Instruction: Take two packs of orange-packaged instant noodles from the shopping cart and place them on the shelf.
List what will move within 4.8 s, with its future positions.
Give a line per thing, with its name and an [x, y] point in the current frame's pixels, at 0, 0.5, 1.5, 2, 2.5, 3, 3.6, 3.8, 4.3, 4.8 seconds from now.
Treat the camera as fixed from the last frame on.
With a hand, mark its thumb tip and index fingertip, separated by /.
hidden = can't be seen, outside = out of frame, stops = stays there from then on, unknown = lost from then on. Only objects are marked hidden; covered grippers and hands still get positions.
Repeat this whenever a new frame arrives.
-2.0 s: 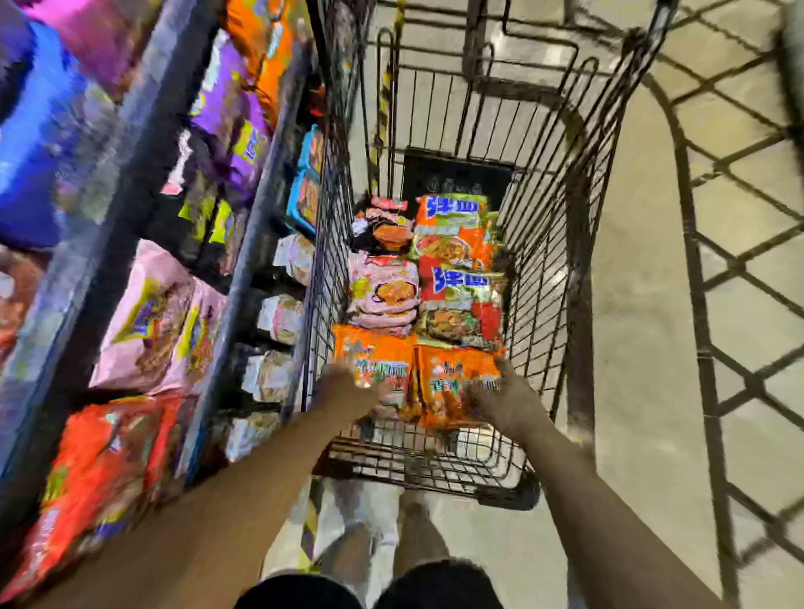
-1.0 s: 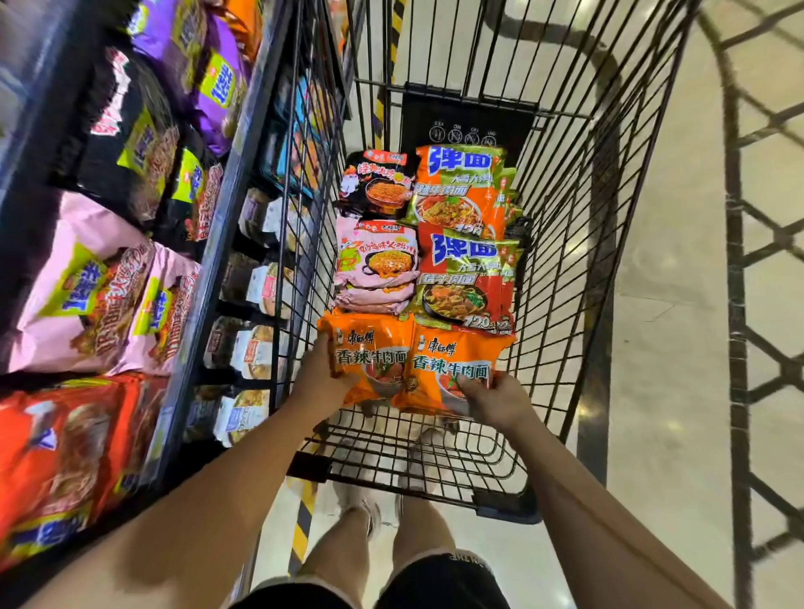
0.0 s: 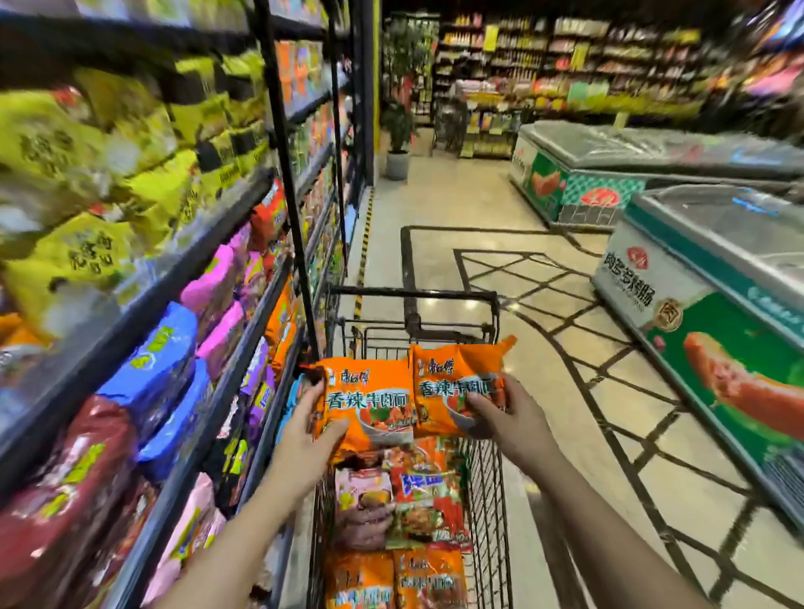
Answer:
orange instant noodle pack: [367, 402] [309, 349] hidden hidden hidden hidden hidden hidden hidden hidden
orange instant noodle pack: [459, 389] [435, 318] hidden hidden hidden hidden hidden hidden hidden hidden
left hand: [342, 422]/[326, 384] [275, 387]/[240, 346] unknown
right hand: [470, 392]/[476, 380] [442, 313]/[445, 293] unknown

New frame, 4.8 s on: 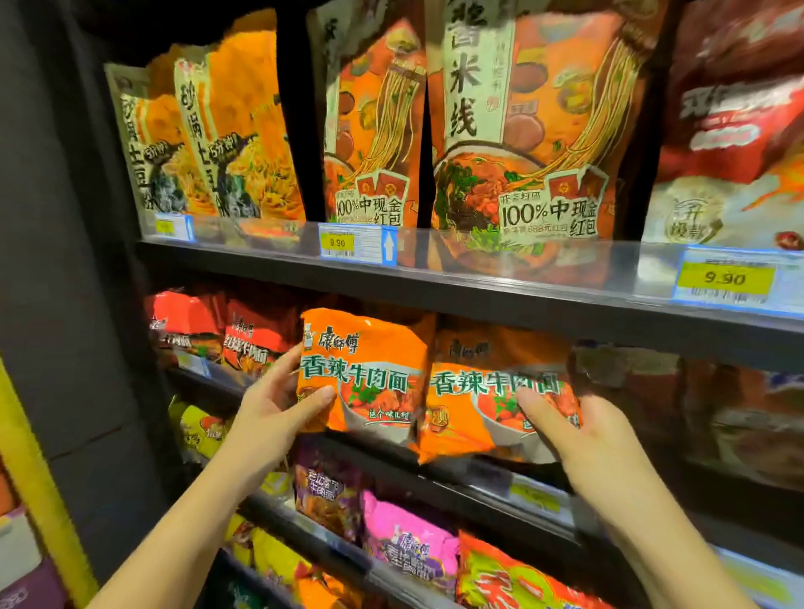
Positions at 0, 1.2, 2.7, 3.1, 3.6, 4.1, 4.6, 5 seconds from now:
orange instant noodle pack: [364, 374] [315, 361] [297, 365] [291, 366] [283, 369] [298, 364] [313, 359] [298, 356]
orange instant noodle pack: [498, 392] [438, 401] [441, 406] [453, 408] [438, 420] [432, 403] [425, 394] [417, 391]
left hand: [330, 397]/[324, 350] [303, 362]/[298, 353] [283, 380]/[276, 352] [282, 376]/[271, 353] [282, 385]/[272, 345] [299, 348]/[280, 368] [295, 353]/[295, 352] [283, 350]/[280, 352]
right hand: [523, 391]/[523, 433] [449, 431]/[457, 404] [461, 430]/[479, 397] [465, 452]/[496, 399] [468, 454]/[487, 403] [466, 393]/[477, 402] [446, 381]/[461, 407] [436, 383]/[446, 402]

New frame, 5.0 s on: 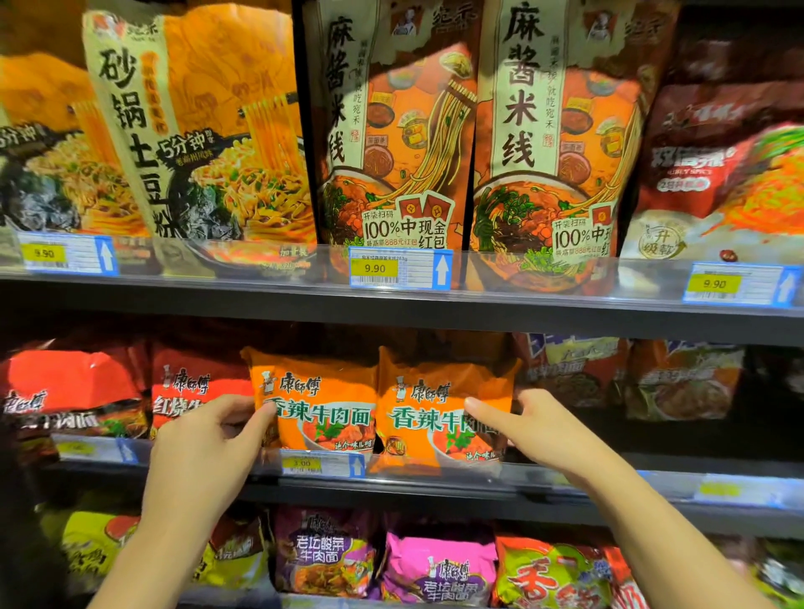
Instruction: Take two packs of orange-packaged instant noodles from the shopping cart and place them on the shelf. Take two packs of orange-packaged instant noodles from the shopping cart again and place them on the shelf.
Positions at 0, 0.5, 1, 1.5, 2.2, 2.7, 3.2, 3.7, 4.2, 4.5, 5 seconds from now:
left hand: [274, 403]/[265, 407] [280, 404]/[257, 409] [554, 483]/[539, 406] outside unknown
right hand: [468, 402]/[472, 418] [476, 389]/[488, 397] [578, 459]/[608, 396] outside unknown

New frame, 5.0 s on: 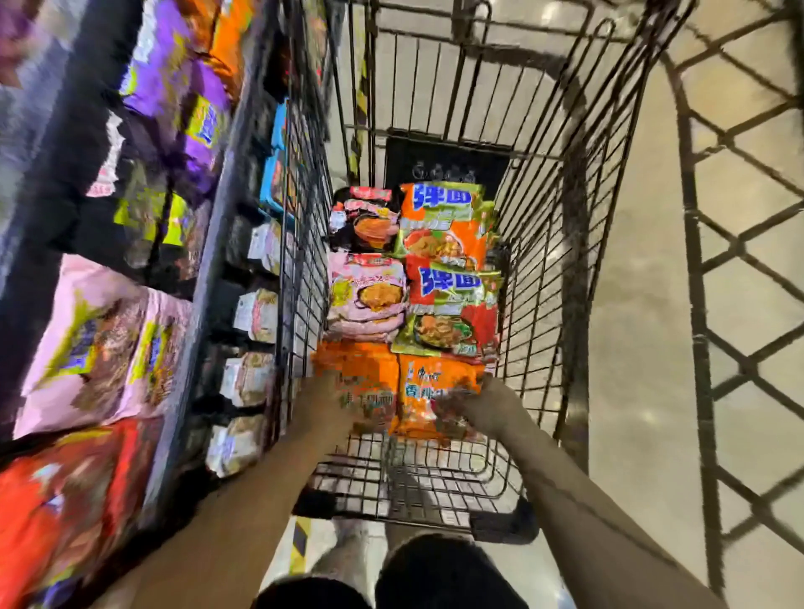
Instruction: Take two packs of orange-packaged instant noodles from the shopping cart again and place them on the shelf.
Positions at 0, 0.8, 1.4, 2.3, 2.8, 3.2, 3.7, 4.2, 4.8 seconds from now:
orange instant noodle pack: [357, 384] [363, 390] [365, 394] [285, 441] hidden hidden hidden hidden hidden
left hand: [363, 414]/[354, 381] [379, 420]/[347, 383] [368, 411]/[355, 374] [211, 584]/[148, 393] unknown

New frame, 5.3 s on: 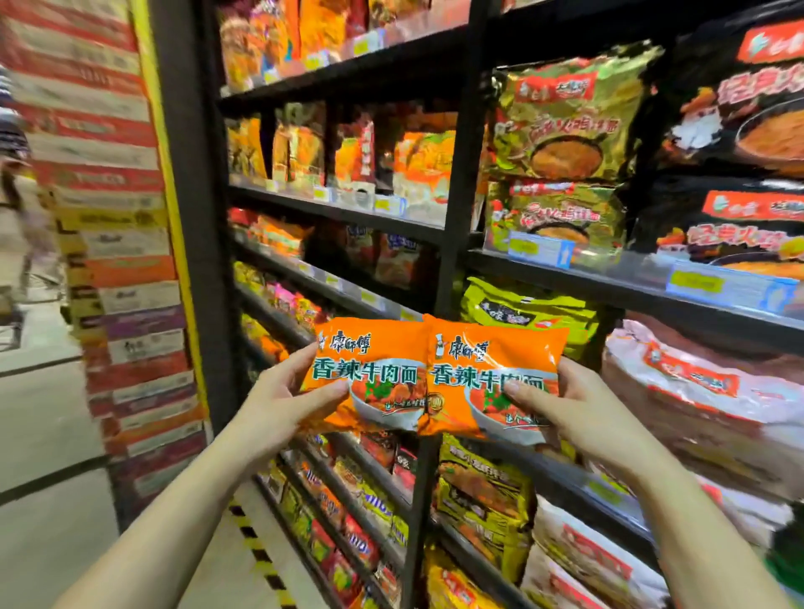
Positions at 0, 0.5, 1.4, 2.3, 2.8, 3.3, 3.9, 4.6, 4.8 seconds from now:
orange instant noodle pack: [369, 374] [180, 315] [212, 249] [256, 222] [270, 228] [271, 230] [270, 227] stops
orange instant noodle pack: [492, 379] [294, 319] [264, 246] [278, 226] [291, 234] [286, 232] [290, 240] [290, 240] [284, 237]
left hand: [339, 384]/[335, 342] [168, 329]/[170, 297] [200, 255]/[203, 241] [251, 226]/[257, 216] [268, 231]/[263, 232] [264, 231]/[269, 222] [270, 234]/[261, 231] stops
right hand: [502, 385]/[501, 367] [302, 320]/[308, 313] [260, 242]/[272, 240] [282, 232]/[290, 226] [296, 238]/[300, 247] [288, 238]/[297, 249] [293, 246]/[303, 245] [291, 247]/[301, 252] [286, 247]/[294, 246]

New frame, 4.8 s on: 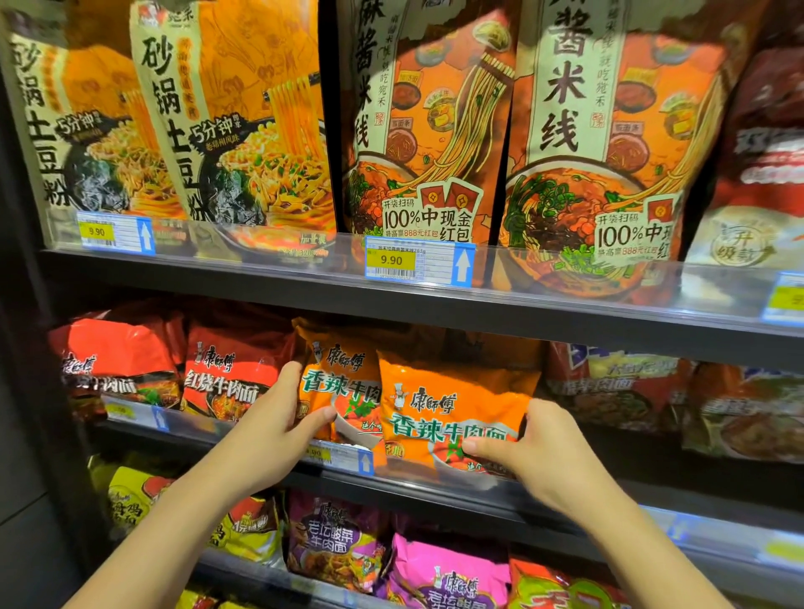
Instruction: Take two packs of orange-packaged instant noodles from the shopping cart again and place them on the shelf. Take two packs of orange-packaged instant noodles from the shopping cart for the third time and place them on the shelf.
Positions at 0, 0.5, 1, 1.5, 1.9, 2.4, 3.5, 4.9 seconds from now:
orange instant noodle pack: [455, 414] [491, 428] [485, 419] [498, 406] [483, 400] [482, 404] [482, 404] hidden
left hand: [338, 403]/[319, 392] [338, 402]/[318, 390] [336, 408]/[319, 367] [314, 411]/[303, 367] [328, 400]/[306, 419] [347, 405]/[321, 366] [473, 527]/[474, 422] unknown
right hand: [463, 443]/[480, 431] [496, 461]/[503, 428] [496, 461]/[504, 443] [500, 436]/[528, 442] [481, 427]/[503, 428] [498, 428]/[566, 439] [591, 588]/[666, 451] unknown

